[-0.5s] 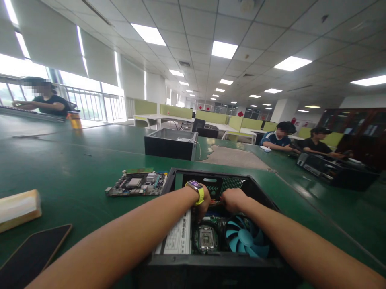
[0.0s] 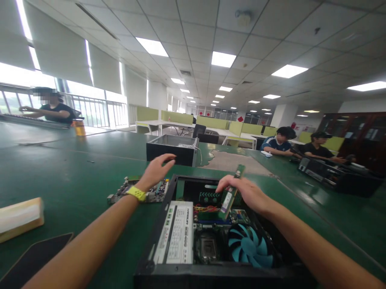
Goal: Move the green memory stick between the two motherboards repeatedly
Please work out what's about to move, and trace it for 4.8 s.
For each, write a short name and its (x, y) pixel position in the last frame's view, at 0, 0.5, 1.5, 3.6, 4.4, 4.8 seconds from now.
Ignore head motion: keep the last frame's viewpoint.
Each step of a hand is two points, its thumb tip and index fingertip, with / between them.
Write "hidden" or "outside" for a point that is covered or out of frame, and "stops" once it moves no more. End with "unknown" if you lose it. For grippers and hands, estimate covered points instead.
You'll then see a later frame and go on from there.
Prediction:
loose motherboard: (138, 191) (140, 191) (201, 251) (152, 191) (146, 190) (146, 190)
black computer case with blue fan: (220, 234) (245, 218) (284, 191) (282, 204) (213, 231) (213, 231)
green memory stick: (231, 193) (225, 199) (218, 206) (279, 194) hidden hidden
left hand: (177, 169)/(178, 163) (147, 201)/(146, 192) (205, 258)/(205, 252) (171, 201)/(172, 196) (211, 224)/(206, 216) (204, 229)/(201, 219)

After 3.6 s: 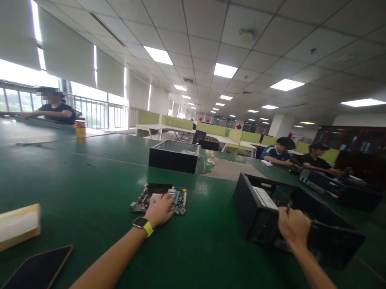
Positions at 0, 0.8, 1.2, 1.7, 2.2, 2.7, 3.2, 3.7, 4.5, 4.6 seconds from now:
loose motherboard: (159, 200) (153, 199) (153, 199) (153, 199) (153, 199) (153, 199) (156, 201) (152, 198) (169, 211) (169, 212)
black computer case with blue fan: (293, 218) (232, 249) (232, 249) (232, 249) (232, 249) (232, 249) (232, 249) (247, 220) (258, 198) (259, 195)
green memory stick: (289, 207) hidden hidden hidden hidden hidden (198, 266) (222, 239) (240, 220) (239, 212)
left hand: (178, 211)/(178, 206) (220, 238)/(215, 229) (213, 243)/(209, 233) (206, 247)/(206, 234) (214, 239)/(211, 232) (214, 240)/(214, 232) (166, 184)/(165, 182) (164, 204)/(162, 202) (163, 214)/(164, 212) unknown
right hand: (283, 208)/(282, 217) (239, 214)/(234, 215) (234, 226)/(230, 226) (234, 222)/(230, 220) (234, 223)/(230, 220) (234, 224)/(232, 219) (200, 246)/(200, 244) unknown

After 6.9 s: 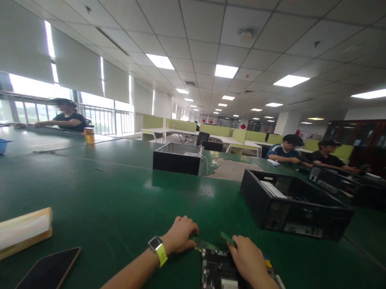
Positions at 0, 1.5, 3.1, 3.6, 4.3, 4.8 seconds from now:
loose motherboard: (235, 275) (235, 275) hidden (175, 220) (145, 204) (145, 204)
black computer case with blue fan: (293, 204) (293, 204) (293, 204) (292, 204) (278, 233) (245, 254)
green memory stick: (228, 239) (243, 260) (266, 217) (256, 220) (240, 223) (190, 285)
green memory stick: (204, 243) (223, 256) (143, 191) stops
left hand: (196, 248)/(198, 238) (211, 254)/(215, 255) unknown
right hand: (231, 244)/(232, 250) (244, 263)/(241, 265) (262, 214)/(258, 215) (277, 190)/(276, 191) (239, 227)/(240, 216) (189, 288)/(181, 262)

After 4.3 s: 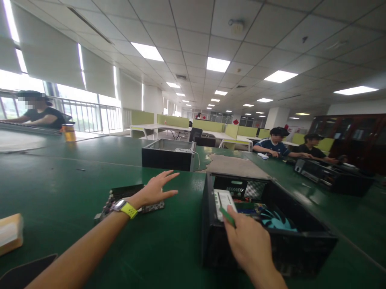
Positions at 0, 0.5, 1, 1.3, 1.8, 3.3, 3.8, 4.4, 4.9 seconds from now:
black computer case with blue fan: (262, 223) (230, 248) (219, 243) (219, 243) (219, 243) hidden (231, 240) (270, 220) (281, 206)
green memory stick: (228, 217) (172, 284) (218, 222) hidden hidden hidden outside (198, 238) (231, 212)
left hand: (176, 192)/(178, 173) (224, 206)/(223, 201) (199, 241)/(201, 234) (200, 243)/(199, 233) (197, 241)/(200, 231) (145, 208)/(141, 200) stops
right hand: (226, 221)/(228, 210) (171, 287)/(165, 261) (232, 225)/(230, 217) (232, 222)/(229, 218) (234, 222)/(228, 219) unknown

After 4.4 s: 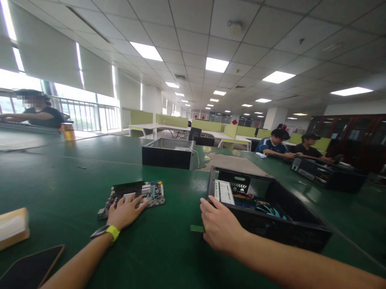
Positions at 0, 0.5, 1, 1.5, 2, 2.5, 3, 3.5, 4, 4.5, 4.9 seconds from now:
loose motherboard: (134, 200) (133, 200) (133, 199) (155, 211) (213, 265) (210, 269) (210, 269) (211, 266) (158, 214) (118, 199) (119, 199)
black computer case with blue fan: (264, 209) (276, 198) (281, 195) (281, 194) (280, 195) (280, 195) (280, 195) (280, 195) (281, 192) (277, 196) (260, 226)
green memory stick: (198, 229) (229, 206) (244, 200) (228, 193) (212, 220) (201, 229) (202, 228) (235, 187) hidden hidden hidden
left hand: (147, 203)/(142, 196) (145, 203)/(142, 196) (145, 203)/(142, 197) (169, 217)/(164, 211) (218, 284)/(214, 274) (187, 228)/(188, 230) (187, 228)/(188, 227) outside (175, 224)/(176, 214) (139, 201)/(138, 189) (182, 181)/(183, 170)
right hand: (199, 234)/(201, 217) (232, 210)/(232, 201) (248, 203)/(251, 200) (234, 198)/(238, 201) (207, 225)/(212, 223) (216, 233)/(214, 234) (216, 234)/(214, 233) (230, 188)/(233, 189) (249, 181)/(259, 184) (247, 186)/(255, 187) (202, 229)/(219, 216)

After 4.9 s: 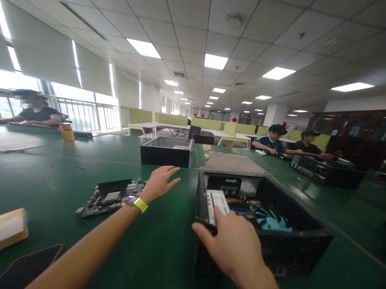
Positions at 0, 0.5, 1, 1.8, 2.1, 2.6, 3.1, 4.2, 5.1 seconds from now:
black computer case with blue fan: (256, 223) (217, 241) stops
green memory stick: hidden (205, 216) hidden hidden hidden hidden hidden hidden (211, 200)
left hand: (180, 179)/(180, 168) (215, 195)/(215, 195) (198, 229)/(201, 223) (200, 228)/(202, 226) (199, 231)/(200, 227) (198, 234)/(199, 225) (198, 236)/(198, 229) (198, 238)/(198, 225) (187, 163)/(189, 165)
right hand: (197, 228)/(216, 214) (211, 235)/(219, 229) (234, 221)/(230, 218) (232, 220)/(230, 216) unknown

